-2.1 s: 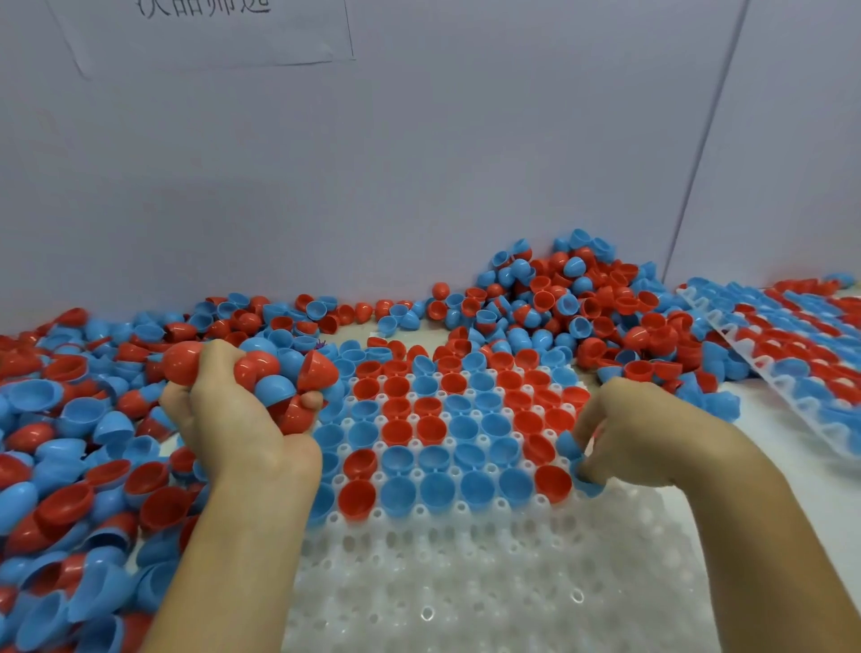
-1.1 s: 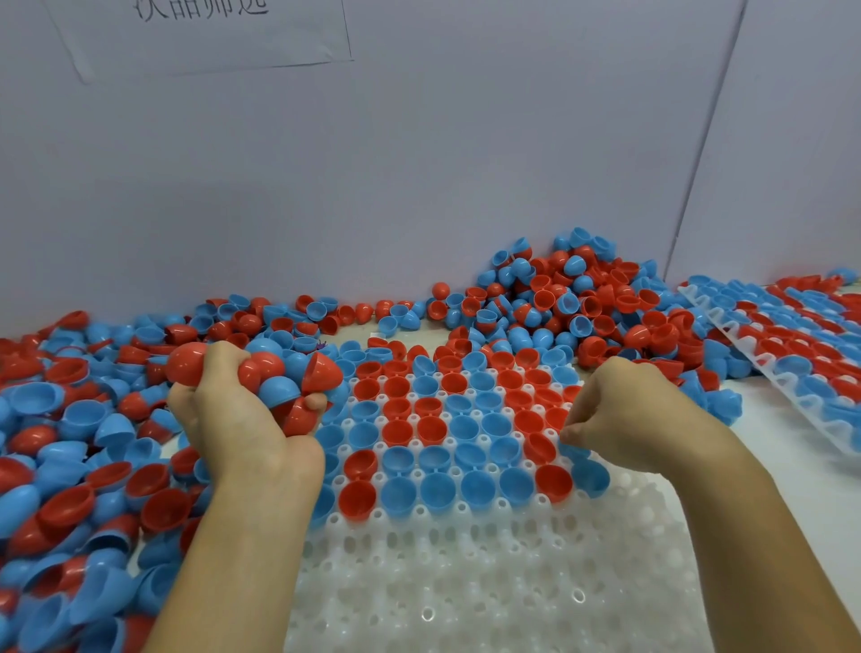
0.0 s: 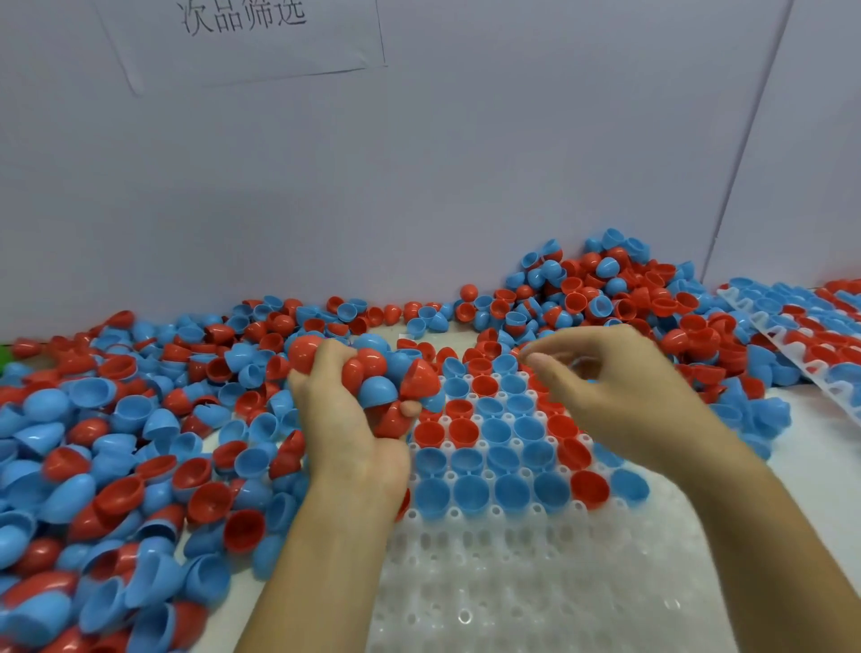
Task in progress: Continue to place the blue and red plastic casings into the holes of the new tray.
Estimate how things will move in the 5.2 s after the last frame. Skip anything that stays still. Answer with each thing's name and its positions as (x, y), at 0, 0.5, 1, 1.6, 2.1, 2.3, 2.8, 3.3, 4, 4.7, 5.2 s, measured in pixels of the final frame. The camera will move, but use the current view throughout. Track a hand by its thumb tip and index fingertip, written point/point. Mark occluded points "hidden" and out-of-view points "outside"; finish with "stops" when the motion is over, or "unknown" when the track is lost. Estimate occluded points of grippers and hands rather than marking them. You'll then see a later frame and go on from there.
handful of red and blue casings: (373, 378) (394, 370) (406, 373) (403, 377) (405, 376) (412, 379) (403, 374) (408, 376) (421, 377) stops
blue two-cup plastic casing: hidden (454, 375) (467, 346) (497, 344) (462, 355) (464, 355) (604, 335) (666, 469) (668, 471) (660, 468) (660, 468)
left hand: (366, 349)/(354, 363) (392, 338)/(386, 359) (405, 338)/(404, 359) (410, 345)/(415, 358) (409, 341)/(414, 360) (418, 342)/(425, 356) (404, 343)/(404, 351) (405, 343)/(406, 356) (420, 344)/(430, 350) (419, 343)/(427, 343) (426, 345)/(433, 349)
right hand: (524, 357)/(508, 349) (446, 420)/(441, 372) (479, 330)/(460, 328) (525, 332)/(529, 332) (477, 365)/(455, 339) (463, 359)/(454, 336) (588, 346)/(587, 324) (663, 466)/(632, 448) (639, 432)/(607, 426) (619, 438)/(611, 439) (532, 363)/(520, 358)

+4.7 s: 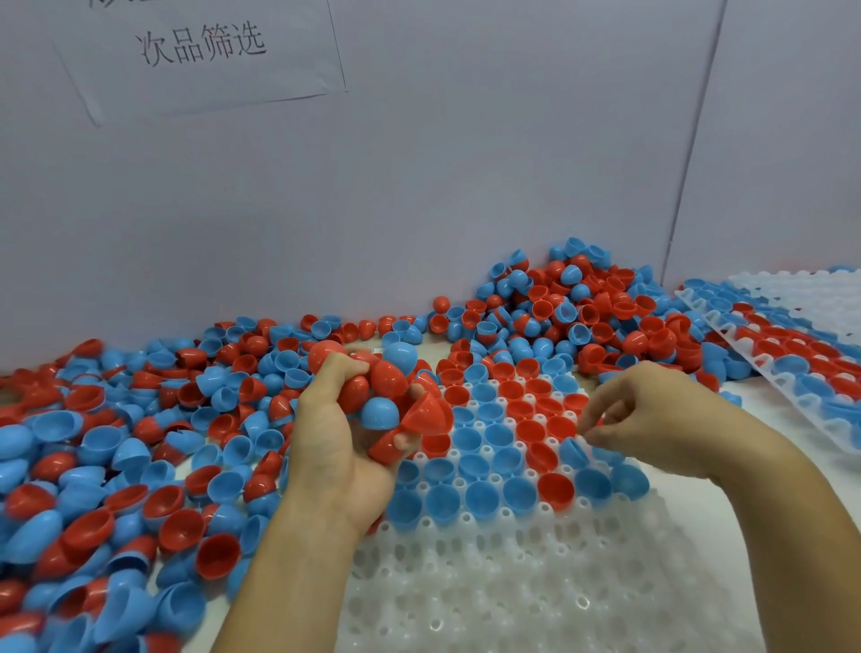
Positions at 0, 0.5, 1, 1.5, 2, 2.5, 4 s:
handful of red and blue casings: (382, 393) (388, 392) (375, 385) (366, 383) (344, 387) (266, 403) (256, 390)
red two-cup plastic casing: hidden hidden (430, 388) (408, 408) (388, 417) (299, 447) (316, 592)
left hand: (383, 359)/(389, 360) (390, 361)/(397, 365) (371, 354)/(375, 362) (365, 355)/(369, 357) (342, 357)/(356, 368) (260, 382)/(271, 399) (258, 365)/(267, 360)
right hand: (582, 439)/(574, 441) (493, 373)/(483, 369) (434, 369)/(438, 340) (405, 390)/(400, 400) (383, 382)/(400, 413) (303, 418)/(304, 475) (301, 580)/(323, 572)

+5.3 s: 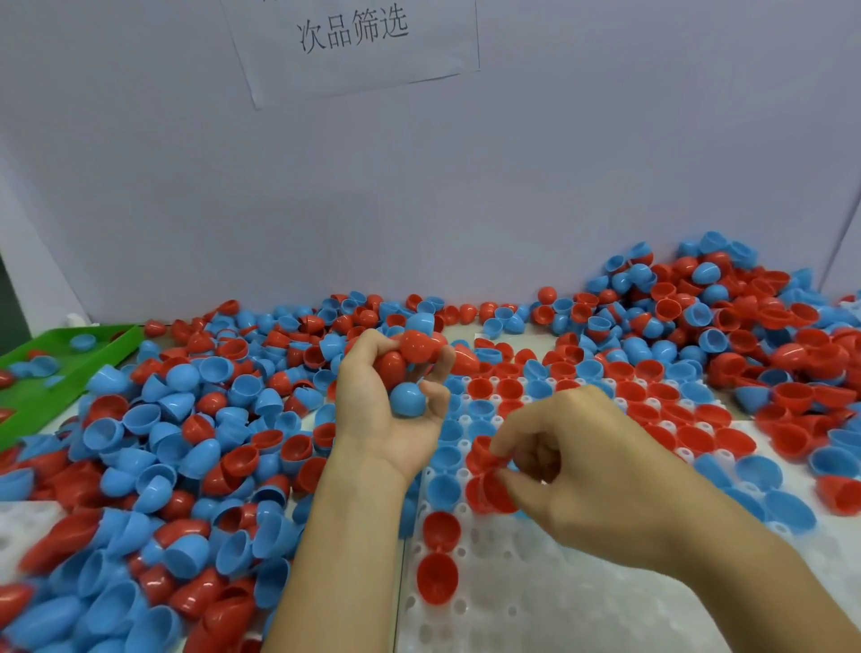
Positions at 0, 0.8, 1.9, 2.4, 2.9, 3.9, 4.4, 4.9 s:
handful of red and blue casings: (410, 361) (424, 364) (455, 369) (462, 366) (466, 363) (473, 376) (478, 380) (485, 390)
red two-cup plastic casing: (490, 475) (490, 524) (490, 517) stops
red two-cup plastic casing: hidden hidden (572, 348) (520, 367) (535, 379) (533, 522) stops
blue two-cup plastic casing: hidden hidden (495, 346) (499, 353) (503, 360) (517, 361) (541, 352) (548, 366)
left hand: (417, 344)/(431, 337) (431, 342)/(446, 339) (462, 335)/(476, 345) (501, 337)/(486, 334) (495, 345)/(474, 335) (499, 341)/(514, 344) (505, 341)/(521, 343) (536, 350)/(535, 354)
right hand: (498, 464)/(503, 486) (488, 505)/(487, 491) (554, 353)/(563, 357) (511, 372)/(496, 384) (537, 391)/(529, 368) (535, 370)/(524, 361) (557, 350)/(547, 334) (568, 374)/(553, 358)

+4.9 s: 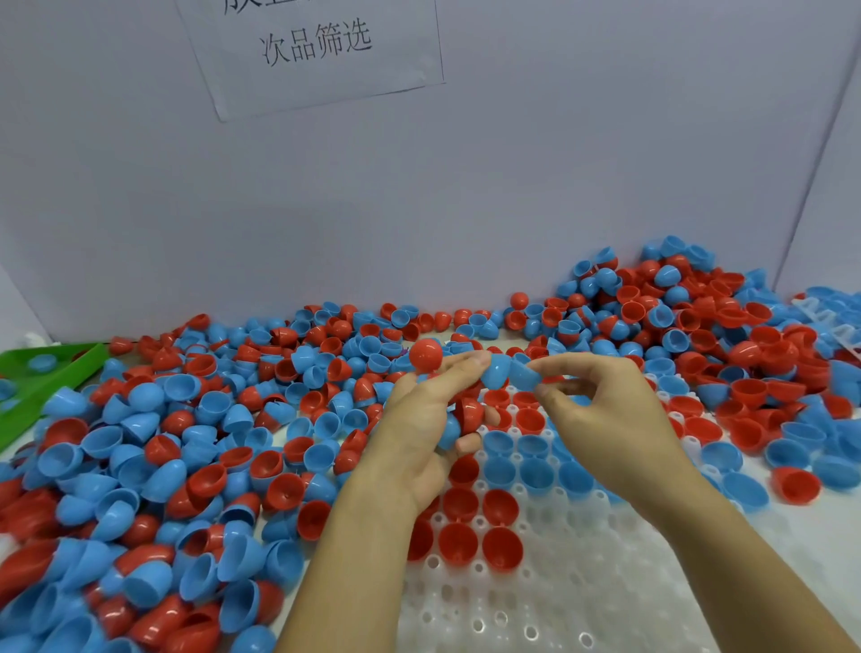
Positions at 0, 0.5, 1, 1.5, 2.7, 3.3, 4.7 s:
handful of red and blue casings: (452, 399) (489, 388) (430, 390) (446, 403) (472, 404) (468, 397) (454, 385)
blue two-cup plastic casing: (511, 373) (530, 400) (531, 459) (544, 536) stops
left hand: (499, 358)/(501, 361) (540, 409)/(534, 376) (457, 360)/(457, 356) (452, 339)/(483, 362) (480, 341)/(508, 374) (505, 367)/(504, 384) (512, 358)/(495, 365)
right hand: (534, 380)/(518, 365) (524, 393)/(526, 407) (513, 456)/(526, 448) (538, 535)/(534, 510) (530, 392)/(507, 392) (543, 395)/(507, 373) (514, 387)/(513, 380)

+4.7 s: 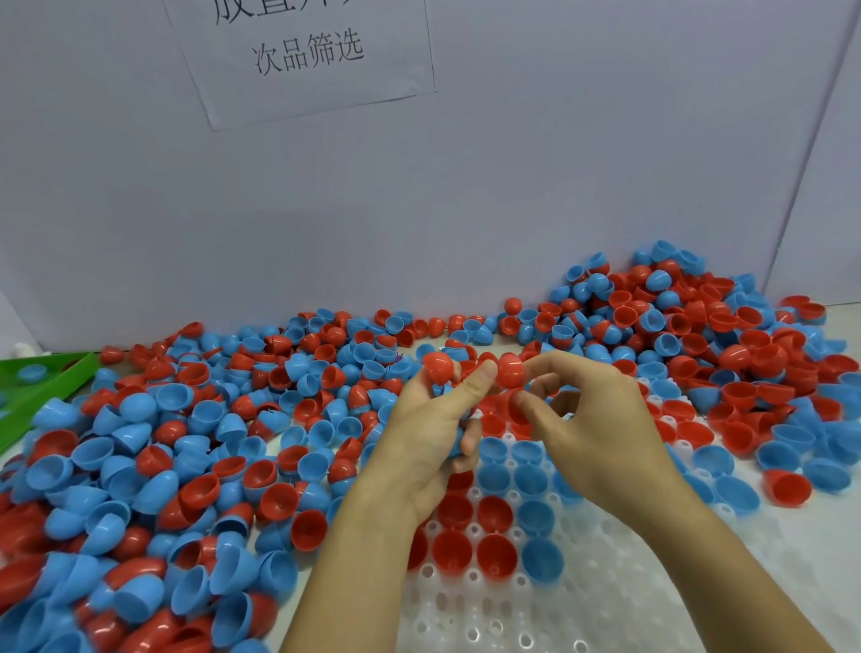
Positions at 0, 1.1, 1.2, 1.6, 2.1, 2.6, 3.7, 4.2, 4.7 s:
handful of red and blue casings: (447, 392) (462, 414) (464, 414) (477, 417) (498, 431) (478, 438) (475, 443) (481, 430) (488, 426)
red two-cup plastic casing: (511, 385) (585, 542) stops
red two-cup plastic casing: hidden hidden hidden hidden (519, 403) (534, 378) (638, 536) (630, 547) (629, 547)
left hand: (504, 365)/(488, 372) (481, 358)/(484, 374) (481, 357)/(481, 381) (491, 382)/(506, 386) (517, 395)/(560, 400) (512, 387)/(529, 398) (504, 391)/(510, 394) (495, 368)/(515, 391) (496, 385)/(523, 388)
right hand: (507, 393)/(505, 386) (579, 546)/(572, 533) (587, 546)/(577, 527) (570, 501)/(559, 501) (517, 417)/(507, 395) (531, 389)/(527, 384) (619, 531)/(615, 525) (612, 530)/(612, 539) (601, 495)/(606, 507)

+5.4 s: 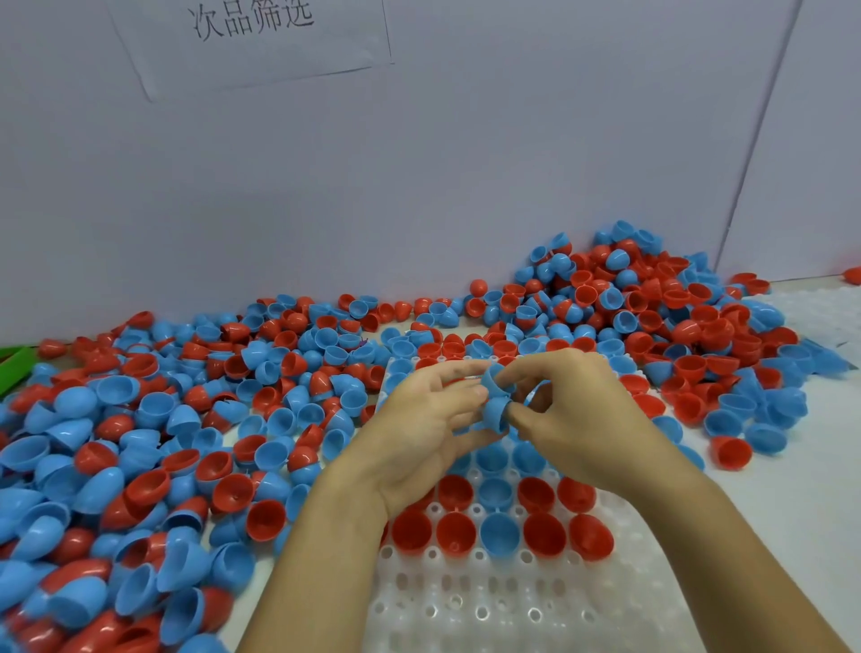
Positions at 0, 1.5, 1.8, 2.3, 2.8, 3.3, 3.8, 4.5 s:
blue two-cup plastic casing: (494, 401) (600, 434) (628, 519) stops
left hand: (488, 392)/(502, 369) (485, 361)/(487, 357) (465, 354)/(470, 353) (455, 357)/(462, 355) (378, 339)/(387, 330) (325, 378)/(298, 346) (262, 344)/(271, 326) (385, 323)/(331, 299)
right hand: (504, 401)/(485, 381) (584, 434)/(589, 434) (611, 527)/(607, 510) (618, 496)/(612, 506) (550, 382)/(537, 395) (536, 383)/(516, 380) (534, 391)/(519, 390) (531, 389)/(515, 386)

